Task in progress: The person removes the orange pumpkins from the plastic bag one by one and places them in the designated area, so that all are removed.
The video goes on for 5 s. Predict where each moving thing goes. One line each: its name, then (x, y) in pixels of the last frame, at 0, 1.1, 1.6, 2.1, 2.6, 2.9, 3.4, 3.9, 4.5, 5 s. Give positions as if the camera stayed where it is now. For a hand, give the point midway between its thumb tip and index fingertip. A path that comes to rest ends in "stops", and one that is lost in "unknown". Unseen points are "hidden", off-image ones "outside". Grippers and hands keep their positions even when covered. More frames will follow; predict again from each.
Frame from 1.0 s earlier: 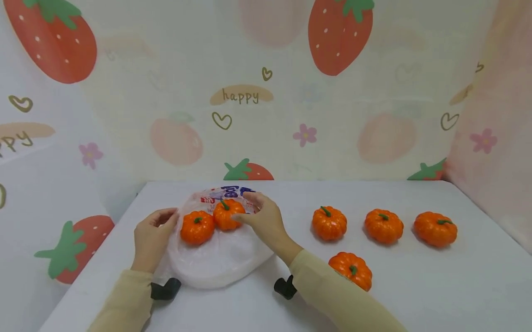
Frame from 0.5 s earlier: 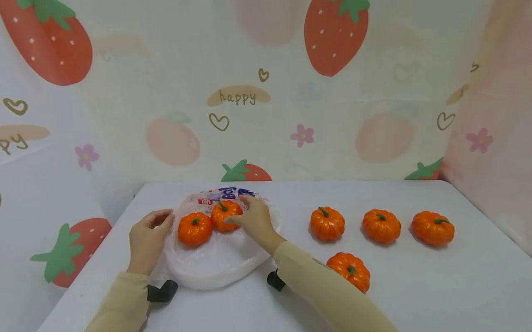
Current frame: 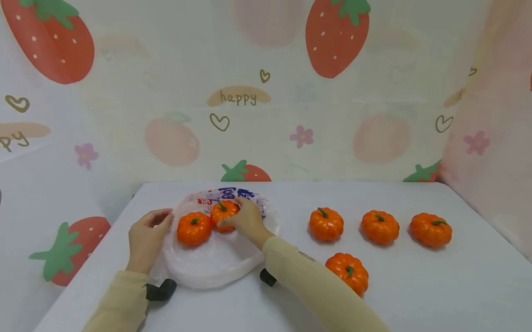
small orange pumpkin: (225, 216) (227, 215) (227, 219) (257, 241) (303, 252) (338, 256) (362, 258) (392, 261) (405, 269) (409, 271)
right hand: (227, 206) (231, 207) (232, 210) (260, 228) (306, 239) (340, 245) (364, 244) (390, 249) (396, 257) (401, 261)

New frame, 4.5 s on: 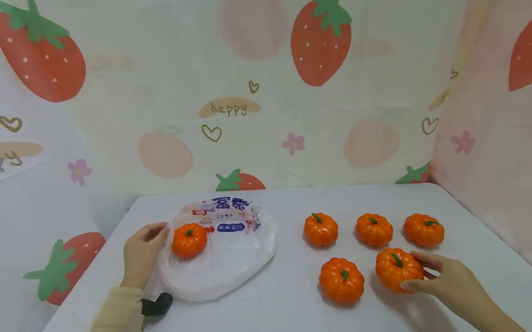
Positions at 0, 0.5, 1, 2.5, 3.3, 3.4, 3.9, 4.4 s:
small orange pumpkin: (190, 240) (190, 240) (190, 240) (190, 240) (190, 240) (189, 240) (189, 240) (216, 231)
right hand: (391, 259) (396, 263) (397, 262) (212, 225) (193, 228) (193, 228) (193, 230) (215, 222)

